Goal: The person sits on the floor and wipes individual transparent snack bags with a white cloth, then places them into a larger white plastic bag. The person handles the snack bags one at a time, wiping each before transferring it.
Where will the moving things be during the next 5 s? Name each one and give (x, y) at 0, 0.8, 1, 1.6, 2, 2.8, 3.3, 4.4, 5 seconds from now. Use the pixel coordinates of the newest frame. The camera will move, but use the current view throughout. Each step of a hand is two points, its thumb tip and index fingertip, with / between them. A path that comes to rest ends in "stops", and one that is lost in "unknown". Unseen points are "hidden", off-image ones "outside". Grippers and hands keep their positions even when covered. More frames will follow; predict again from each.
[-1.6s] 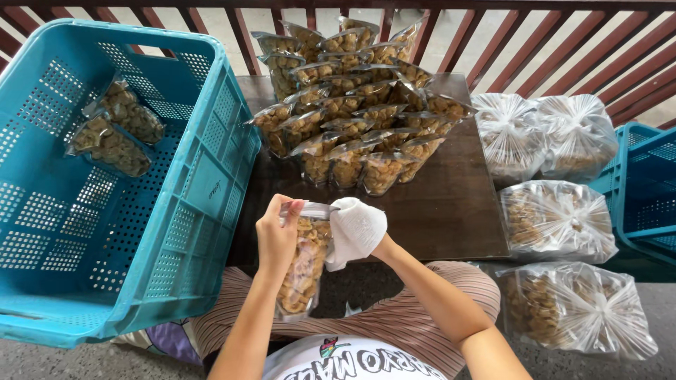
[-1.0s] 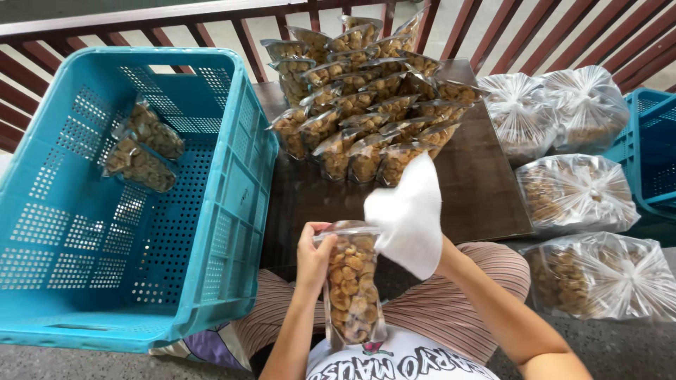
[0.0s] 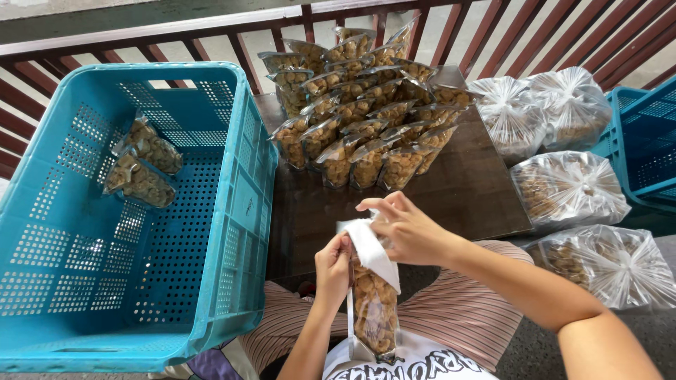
white cloth: (372, 249) (401, 197) (370, 212) (395, 197) (392, 215) (364, 192) (351, 183) (386, 229) (391, 190)
clear silver-backed snack pouch: (373, 299) (346, 236) (349, 244) (354, 227) (367, 195) (344, 176) (312, 172) (331, 165) (370, 183)
left hand: (348, 239)/(358, 234) (336, 202)/(338, 197) (351, 203)/(356, 185) (327, 171)/(331, 176) (321, 145)/(313, 140) (337, 206)/(335, 168) (297, 183)/(285, 149) (292, 161)/(295, 153) (368, 189)/(365, 159)
right hand: (376, 255)/(363, 229) (398, 199)/(388, 188) (376, 206)/(373, 196) (394, 193)/(389, 189) (374, 237)/(380, 207) (334, 208)/(331, 203) (331, 190)/(326, 190) (382, 205)/(370, 198) (371, 187)/(367, 174)

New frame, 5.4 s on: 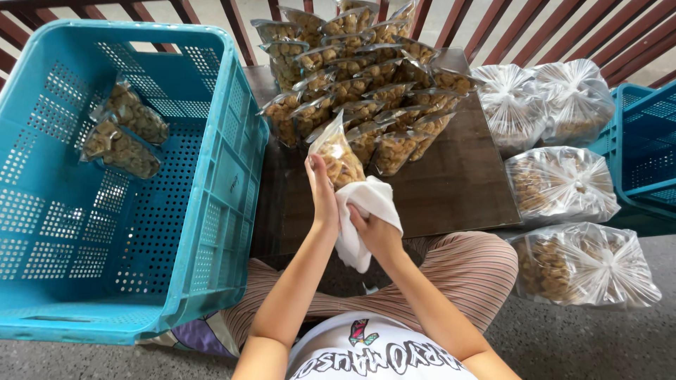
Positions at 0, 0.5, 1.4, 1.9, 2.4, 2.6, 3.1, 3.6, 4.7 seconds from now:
white cloth: (365, 211) (363, 239) (360, 223) (345, 190) (311, 221) (325, 243) (367, 221) (414, 241) (386, 234)
clear silver-backed snack pouch: (338, 160) (380, 192) (351, 165) stops
clear silver-backed snack pouch: (120, 150) (120, 150) (120, 150) (120, 150) (118, 155) (64, 121) (200, 264) (354, 286) (374, 300)
left hand: (311, 159)/(321, 149) (378, 187)/(395, 173) (264, 83)/(252, 33) (104, 155)/(77, 150) (84, 126)/(81, 124) outside (132, 231)/(138, 230) (330, 218)/(328, 222) (354, 256)/(362, 239)
right hand: (351, 210)/(358, 199) (369, 214)/(390, 190) (375, 222)/(377, 208) (354, 176)/(363, 162) (299, 231)/(294, 218) (322, 240)/(319, 227) (354, 219)/(351, 206) (391, 229)/(385, 217) (362, 262)/(352, 250)

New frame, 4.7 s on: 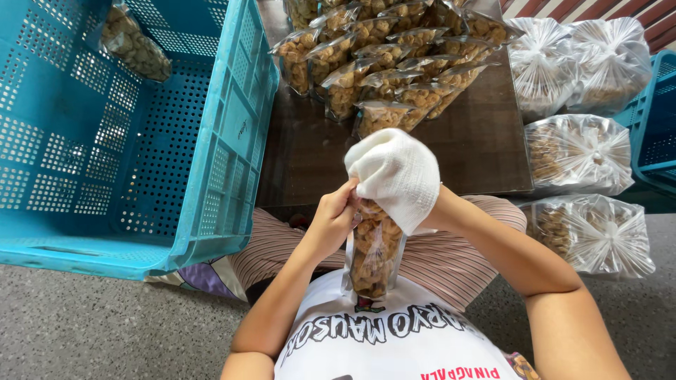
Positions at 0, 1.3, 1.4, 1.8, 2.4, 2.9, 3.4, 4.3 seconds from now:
white cloth: (395, 174) (419, 137) (421, 150) (376, 163) (399, 185) (388, 182) (374, 153) (378, 164)
clear silver-backed snack pouch: (374, 245) (346, 220) (349, 211) (331, 232) (335, 204) (344, 157) (335, 127) (337, 165)
left hand: (358, 200)/(367, 184) (332, 171)/(337, 163) (328, 173)/(331, 169) (350, 167)/(354, 160) (311, 142)/(314, 148) (322, 106)/(295, 96) (352, 168)/(352, 137) (313, 178)/(354, 151)
right hand: (368, 201)/(359, 188) (398, 170)/(391, 149) (401, 175)/(392, 154) (373, 187)/(363, 163) (383, 169)/(376, 145) (376, 156)/(368, 140) (339, 187)/(334, 167) (355, 159)/(357, 147)

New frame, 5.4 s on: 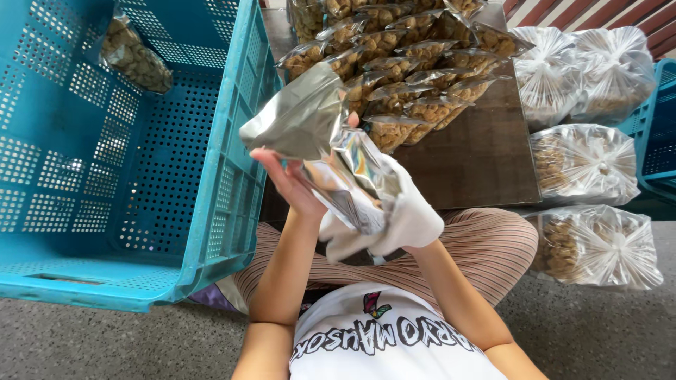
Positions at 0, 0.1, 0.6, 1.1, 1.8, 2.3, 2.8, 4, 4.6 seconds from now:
white cloth: (401, 216) (390, 229) (375, 177) (355, 209) (345, 188) (343, 187) (330, 184) (387, 193) (393, 194)
clear silver-backed snack pouch: (322, 148) (335, 137) (350, 142) (303, 149) (349, 139) (340, 124) stops
clear silver-backed snack pouch: (135, 55) (135, 55) (135, 55) (135, 55) (135, 55) (135, 55) (135, 55) (71, 54) (345, 237)
left hand: (258, 152)/(298, 121) (283, 130)/(303, 108) (349, 180)/(346, 125) (272, 164)/(285, 122) (335, 139)/(345, 117) (323, 78)/(304, 58) (99, 61)/(64, 47) outside (340, 171)/(344, 165)
right hand: (365, 208)/(371, 170) (374, 189)/(378, 166) (340, 171)/(360, 133) (316, 218)/(335, 184) (348, 161)/(340, 160) (341, 163)/(337, 159) (314, 171)/(311, 168) (399, 149)/(371, 162) (395, 190)/(381, 178)

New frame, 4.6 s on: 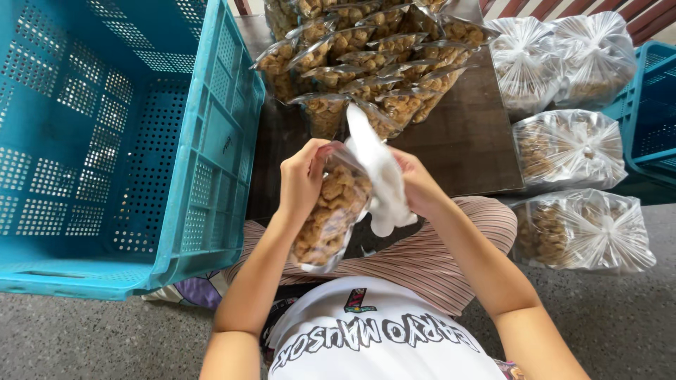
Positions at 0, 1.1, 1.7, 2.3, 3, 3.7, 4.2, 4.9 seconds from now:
white cloth: (380, 174) (375, 202) (351, 185) (353, 196) (345, 167) (353, 173) (346, 189) (365, 190)
clear silver-backed snack pouch: (331, 211) (345, 251) (346, 265) (349, 263) (337, 230) (322, 211) (315, 221) (323, 197)
left hand: (325, 149)/(329, 142) (345, 182)/(344, 181) (338, 200)/(338, 193) (333, 189)/(345, 189) (327, 170)/(337, 157) (316, 153)/(327, 146) (334, 168)/(329, 156) (300, 135)/(304, 141)
right hand: (381, 170)/(369, 159) (392, 204)/(378, 191) (354, 220)/(351, 194) (348, 206)/(349, 180) (347, 187)/(345, 162) (364, 170)/(369, 158) (345, 167)/(339, 152) (374, 166)/(374, 158)

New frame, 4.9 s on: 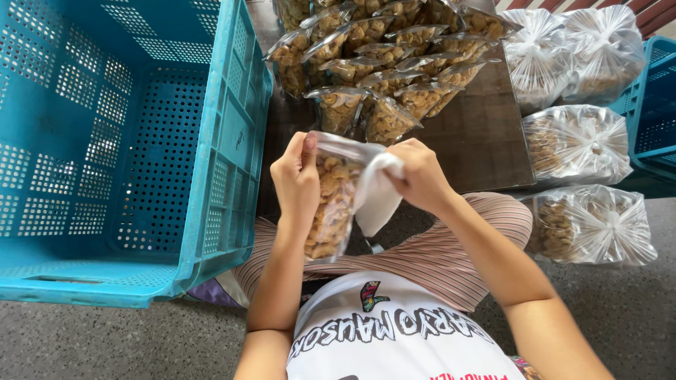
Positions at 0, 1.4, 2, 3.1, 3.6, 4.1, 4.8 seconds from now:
white cloth: (377, 191) (381, 142) (360, 151) (358, 185) (388, 184) (385, 138) (351, 190)
clear silver-backed snack pouch: (333, 198) (343, 151) (328, 141) (311, 114) (335, 102) (360, 117) (303, 117)
left hand: (312, 137)/(315, 143) (318, 180)/(339, 144) (328, 173)/(339, 139) (298, 142)/(309, 119) (303, 102)/(322, 82) (351, 134)/(362, 108) (291, 128)/(281, 107)
right hand: (386, 166)/(386, 158) (375, 121)/(364, 119) (339, 164)/(364, 71) (348, 182)/(374, 122) (403, 184)/(399, 156) (376, 174)/(367, 137) (327, 176)/(346, 135)

